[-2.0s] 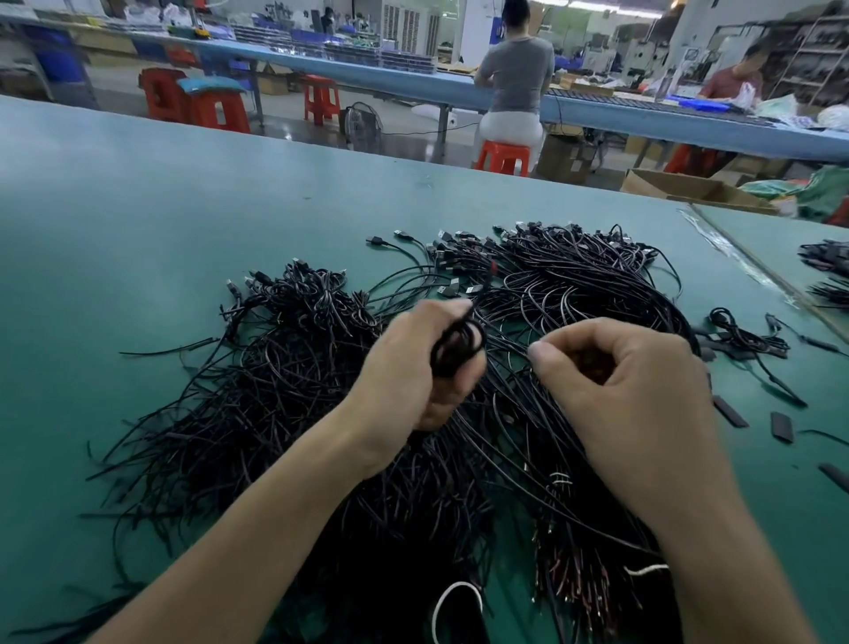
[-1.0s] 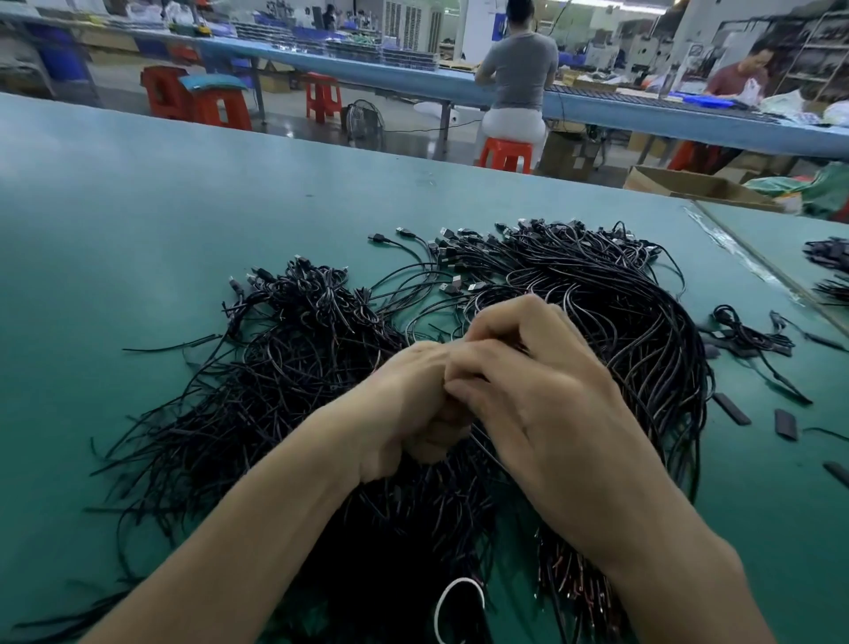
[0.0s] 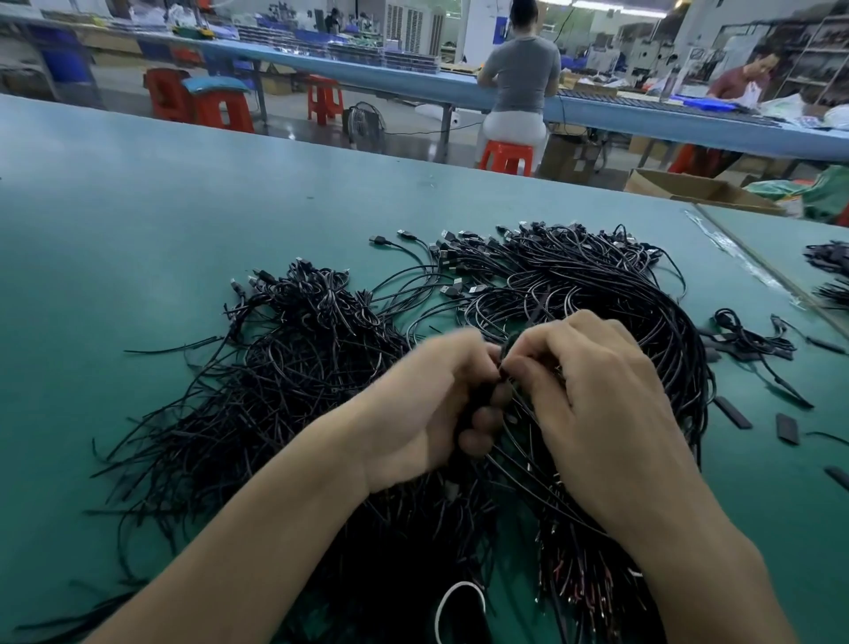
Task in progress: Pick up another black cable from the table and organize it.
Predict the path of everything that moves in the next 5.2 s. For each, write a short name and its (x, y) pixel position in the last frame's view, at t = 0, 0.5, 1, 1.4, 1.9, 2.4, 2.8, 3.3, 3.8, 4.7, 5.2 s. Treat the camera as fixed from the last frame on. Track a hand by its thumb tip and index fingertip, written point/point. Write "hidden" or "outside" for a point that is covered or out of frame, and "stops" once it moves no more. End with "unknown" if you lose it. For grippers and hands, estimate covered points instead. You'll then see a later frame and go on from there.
black USB cable: (480, 396) (452, 362) (519, 317) (495, 353) (537, 325) (514, 387) (516, 330) (362, 298) hidden hidden hidden
black USB cable: hidden hidden hidden hidden hidden hidden hidden hidden hidden (462, 315) (462, 398)
left hand: (508, 385)/(515, 379) (502, 300)/(466, 333) (520, 353)/(484, 354) (456, 305)/(528, 330) (450, 292)/(539, 344) (533, 352)/(558, 329) (515, 370)/(513, 380) (373, 301)/(378, 331) (381, 298)/(330, 242) (361, 231)/(330, 298) (467, 368)/(435, 382)
right hand: (508, 361)/(503, 371) (463, 355)/(455, 389) (524, 329)/(511, 354) (503, 345)/(495, 354) (512, 333)/(496, 345) (500, 342)/(482, 354) (518, 336)/(508, 365) (509, 367)/(505, 387) (488, 397)/(467, 397) (595, 340)/(599, 382) (482, 357)/(464, 325)

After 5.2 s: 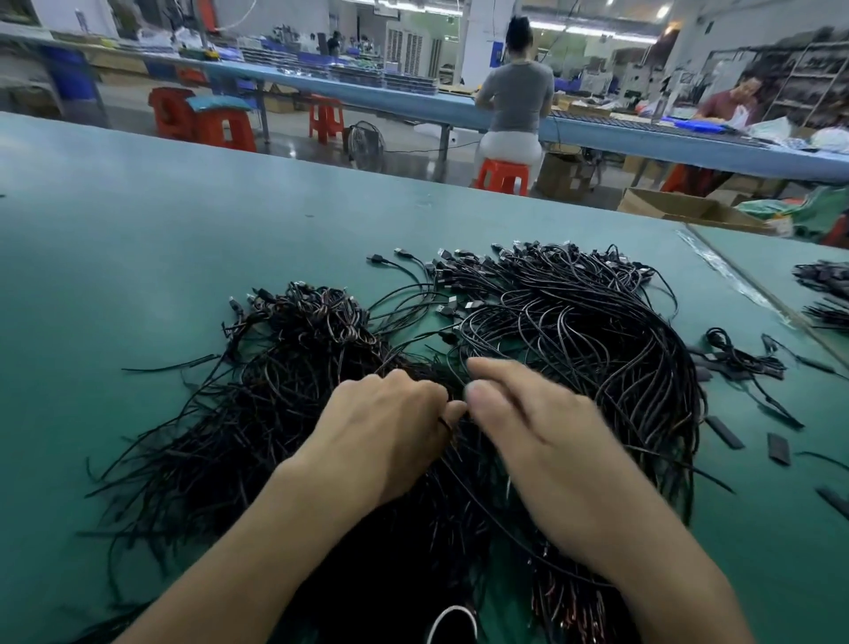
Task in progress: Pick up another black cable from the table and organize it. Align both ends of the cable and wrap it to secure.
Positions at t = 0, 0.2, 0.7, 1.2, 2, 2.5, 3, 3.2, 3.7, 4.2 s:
black USB cable: (454, 418) (450, 396) (460, 352) (466, 354) (484, 394) (429, 423) (456, 422) (406, 399) (460, 437) (414, 363)
left hand: (460, 388)/(428, 402) (459, 398)/(437, 392) (436, 318)/(397, 338) (415, 283)/(372, 348) (482, 391)/(437, 421) (430, 282)/(480, 323) (504, 354)/(464, 465) (455, 288)/(472, 353) (507, 366)/(490, 485) (417, 291)/(458, 296)
right hand: (472, 380)/(456, 347) (451, 395)/(443, 418) (529, 360)/(551, 420) (574, 369)/(601, 434) (508, 380)/(504, 420) (431, 419)/(441, 467) (507, 368)/(502, 391) (466, 375)/(460, 433) (480, 395)/(499, 411) (437, 419)/(437, 448)

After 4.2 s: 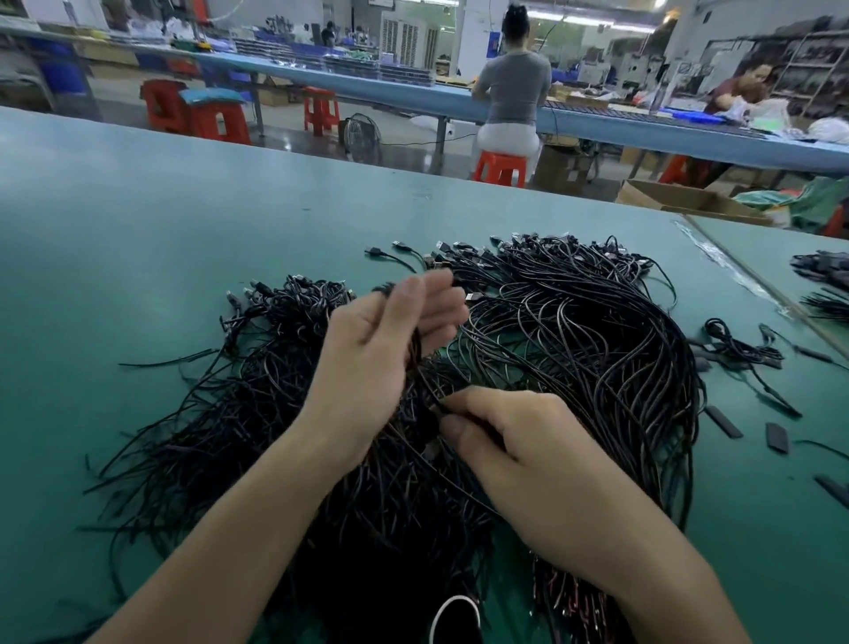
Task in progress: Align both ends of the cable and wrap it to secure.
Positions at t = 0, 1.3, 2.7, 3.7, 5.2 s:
black USB cable: (414, 356) (454, 431) (374, 332) (423, 367) (465, 448)
left hand: (416, 283)/(457, 288) (489, 367)/(511, 415) (372, 271)/(400, 342) (443, 337)/(482, 337) (521, 529)/(519, 481)
right hand: (438, 412)/(438, 440) (459, 382)/(481, 384) (362, 479)/(421, 481) (492, 349)/(482, 346) (458, 425)/(436, 399)

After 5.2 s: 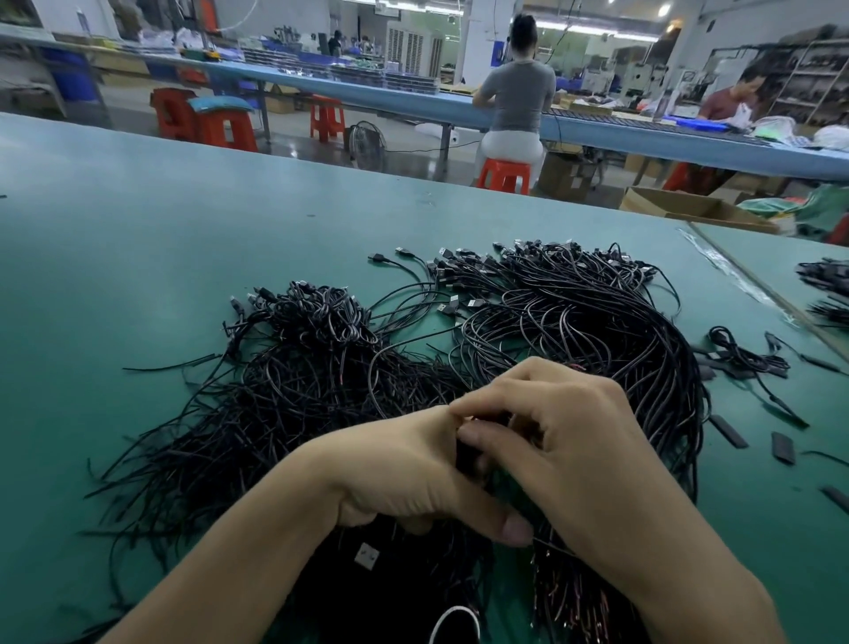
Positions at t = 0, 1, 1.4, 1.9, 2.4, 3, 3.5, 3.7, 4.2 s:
black USB cable: (467, 454) (445, 378) (498, 332) (489, 385) (531, 345) (460, 405) (451, 400) (482, 379) (489, 368)
left hand: (523, 537)/(521, 488) (456, 287)/(446, 356) (521, 384)/(476, 312) (460, 346)/(479, 329) (518, 390)/(473, 352) (422, 347)/(470, 277) (464, 313)/(463, 243) (514, 374)/(495, 286) (480, 375)/(480, 377)
right hand: (459, 431)/(438, 405) (459, 367)/(445, 392) (513, 342)/(500, 365) (494, 359)/(484, 382) (528, 351)/(520, 359) (461, 390)/(451, 398) (479, 375)/(445, 377) (510, 360)/(495, 368) (498, 365)/(488, 375)

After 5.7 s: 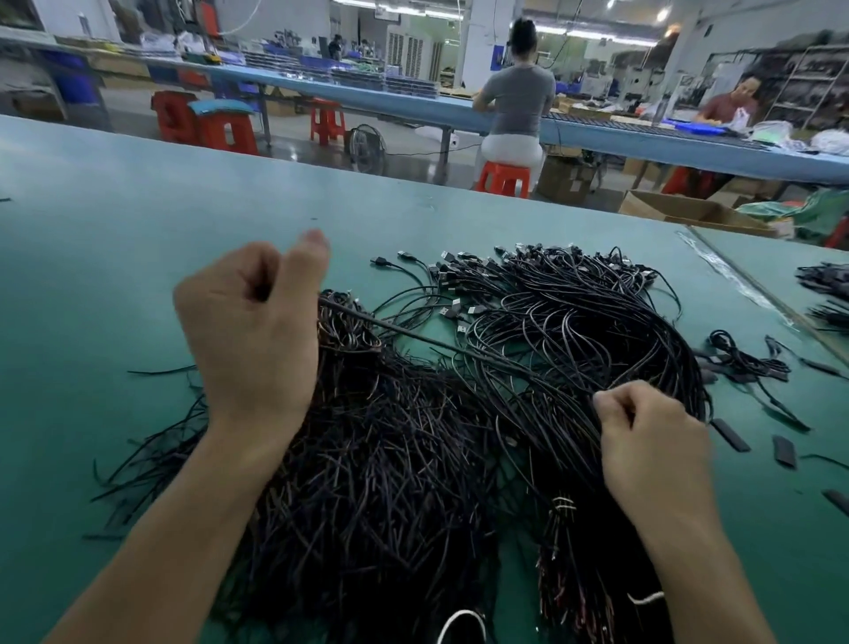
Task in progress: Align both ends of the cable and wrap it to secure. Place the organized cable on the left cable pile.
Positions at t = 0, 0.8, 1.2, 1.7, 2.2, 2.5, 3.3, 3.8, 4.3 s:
black USB cable: (451, 348) (480, 367) (526, 389) (430, 371) (426, 399) (468, 406) (474, 419) (437, 450) (455, 437)
left hand: (319, 231)/(311, 312) (455, 321)/(415, 384) (541, 401)/(472, 476) (442, 329)/(479, 359) (448, 290)/(507, 324) (482, 344)/(501, 394) (487, 362)/(498, 432) (508, 367)/(438, 434) (464, 378)/(462, 439)
right hand: (600, 388)/(596, 411) (531, 357)/(515, 374) (540, 355)/(521, 389) (450, 414)/(456, 447) (474, 391)/(456, 435) (472, 401)/(467, 431) (462, 429)/(471, 454) (490, 399)/(504, 414) (467, 394)/(492, 405)

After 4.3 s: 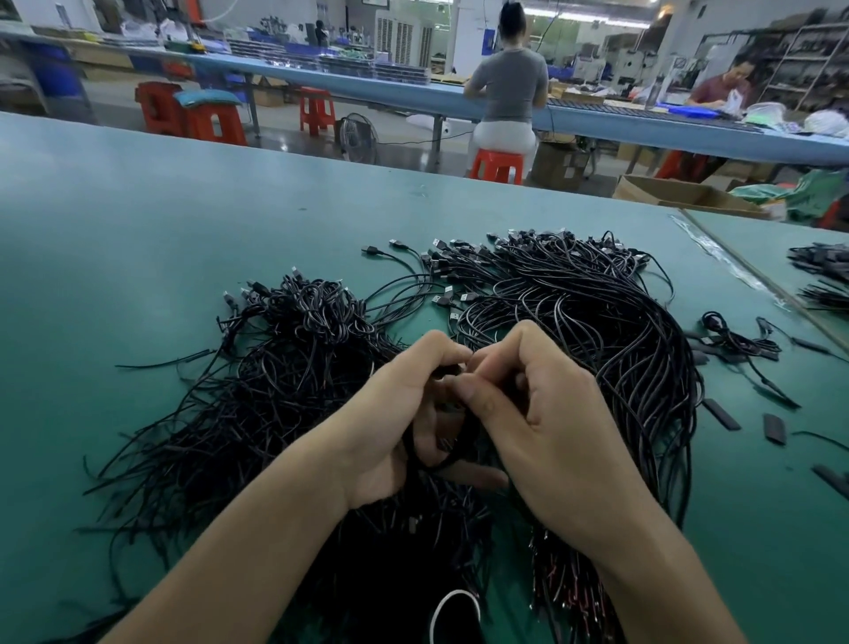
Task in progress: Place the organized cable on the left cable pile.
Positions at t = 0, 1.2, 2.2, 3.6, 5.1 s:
black USB cable: (444, 422) (425, 349) (421, 356) (446, 420) (438, 360)
left hand: (454, 365)/(451, 424) (428, 294)/(442, 364) (403, 287)/(444, 370) (453, 309)/(452, 408) (413, 279)/(466, 332)
right hand: (456, 379)/(479, 389) (446, 429)/(459, 440) (422, 402)/(420, 410) (450, 397)/(438, 398) (441, 360)/(431, 368)

